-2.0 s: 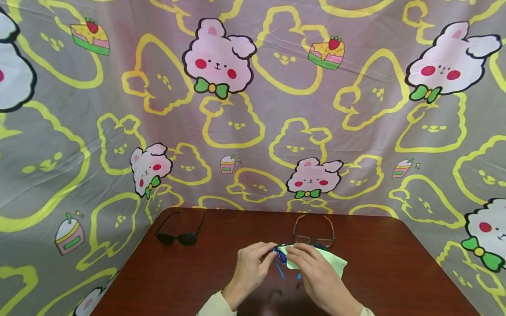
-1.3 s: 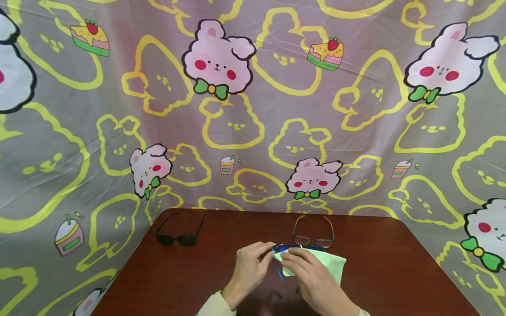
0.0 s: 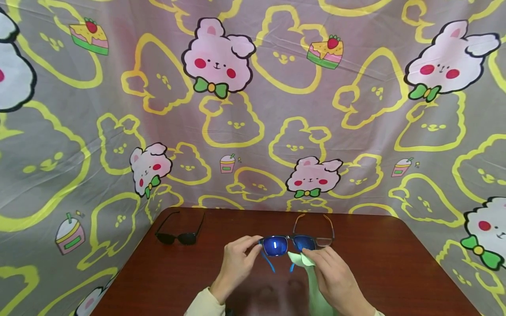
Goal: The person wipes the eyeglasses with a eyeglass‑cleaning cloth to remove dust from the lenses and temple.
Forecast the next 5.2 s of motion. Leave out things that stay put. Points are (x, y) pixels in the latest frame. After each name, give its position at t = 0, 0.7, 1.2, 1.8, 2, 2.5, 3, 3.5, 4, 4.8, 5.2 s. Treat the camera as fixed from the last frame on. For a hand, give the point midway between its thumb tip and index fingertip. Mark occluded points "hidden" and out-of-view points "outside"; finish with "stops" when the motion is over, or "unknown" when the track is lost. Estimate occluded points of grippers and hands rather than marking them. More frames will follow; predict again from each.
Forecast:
blue-framed sunglasses: (289, 244) (285, 244) (287, 250) (290, 252) (290, 252) (290, 252) (288, 257) (287, 259) (287, 263) stops
light green cleaning cloth: (313, 281) (330, 278) (322, 274) (316, 278) (315, 276) (317, 272) (315, 270) (315, 264) (317, 263) (316, 265) (317, 268)
left hand: (263, 243) (257, 242) (259, 245) (262, 247) (263, 247) (262, 244) (261, 245) (261, 244) (264, 251) stops
right hand: (309, 256) (330, 246) (325, 247) (319, 245) (321, 245) (322, 246) (320, 249) (317, 252) stops

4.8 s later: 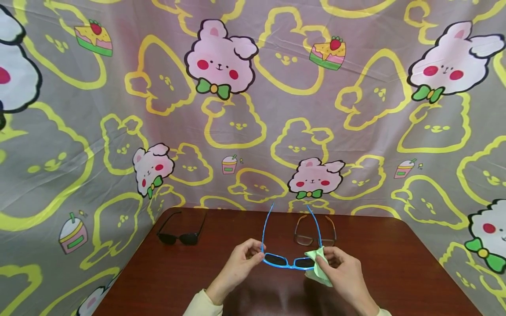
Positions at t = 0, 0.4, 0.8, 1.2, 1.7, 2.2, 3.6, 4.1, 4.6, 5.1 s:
blue-framed sunglasses: (290, 264) (292, 265) (293, 267) (295, 269) (296, 270) (297, 275) (297, 282) (295, 282) (293, 277) (290, 278)
light green cleaning cloth: (318, 267) (319, 270) (320, 272) (320, 272) (321, 273) (324, 271) (329, 264) (331, 263) (332, 260) (332, 258)
left hand: (265, 253) (267, 254) (270, 256) (272, 258) (273, 259) (274, 263) (276, 269) stops
right hand: (318, 256) (320, 257) (320, 260) (322, 260) (323, 263) (325, 260) (332, 252) (333, 249) (335, 246) (335, 245)

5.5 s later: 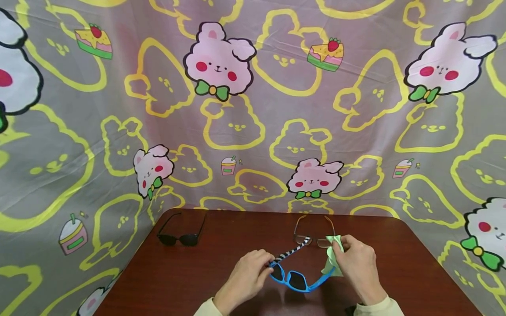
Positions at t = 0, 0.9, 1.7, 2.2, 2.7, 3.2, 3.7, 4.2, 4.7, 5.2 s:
blue-framed sunglasses: (286, 280) (288, 260) (289, 256) (291, 255) (292, 254) (292, 253) (295, 253) (296, 252) (298, 255) (300, 256)
light green cleaning cloth: (333, 257) (327, 257) (326, 262) (320, 271) (309, 251) (304, 251) (306, 250) (308, 248) (309, 247) (311, 245)
left hand: (274, 268) (263, 251) (264, 248) (266, 249) (268, 250) (269, 250) (271, 251) (272, 253) (275, 255) (278, 257)
right hand: (337, 243) (335, 244) (325, 248) (315, 254) (311, 258) (306, 261) (307, 259) (307, 257) (307, 254) (310, 252)

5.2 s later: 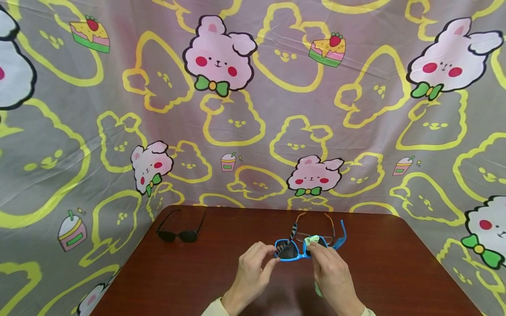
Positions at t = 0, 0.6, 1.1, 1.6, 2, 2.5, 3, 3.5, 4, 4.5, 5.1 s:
blue-framed sunglasses: (300, 254) (299, 252) (297, 250) (300, 246) (300, 246) (302, 247) (303, 247) (305, 248) (309, 249) stops
light green cleaning cloth: (311, 242) (316, 243) (313, 247) (306, 274) (301, 275) (301, 275) (299, 278) (298, 283) (297, 286) stops
right hand: (310, 250) (314, 249) (311, 250) (301, 259) (295, 262) (294, 260) (294, 258) (294, 256) (293, 253) (291, 252) (287, 255)

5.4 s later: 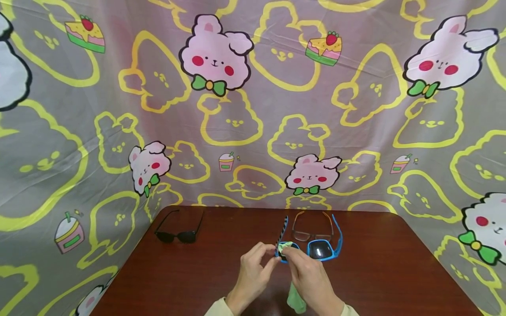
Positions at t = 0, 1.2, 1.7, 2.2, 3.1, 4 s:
blue-framed sunglasses: (308, 251) (304, 251) (304, 251) (304, 252) (278, 260) (269, 276)
light green cleaning cloth: (294, 288) (295, 290) (295, 290) (295, 290) (302, 286) (304, 270)
left hand: (279, 255) (277, 253) (277, 253) (277, 252) (266, 243) (274, 252)
right hand: (285, 256) (282, 261) (281, 260) (282, 260) (290, 259) (298, 245)

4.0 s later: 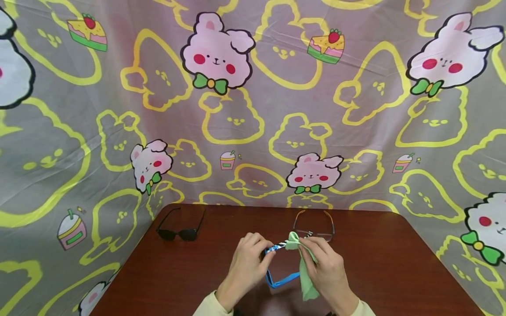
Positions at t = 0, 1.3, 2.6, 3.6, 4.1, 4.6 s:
blue-framed sunglasses: (270, 275) (271, 282) (274, 288) (271, 289) (269, 287) (267, 287)
light green cleaning cloth: (304, 269) (290, 262) (292, 264) (297, 266) (300, 263) (303, 263)
left hand: (274, 251) (280, 254) (283, 260) (281, 261) (278, 259) (274, 260)
right hand: (299, 244) (288, 257) (289, 255) (293, 255) (297, 253) (300, 251)

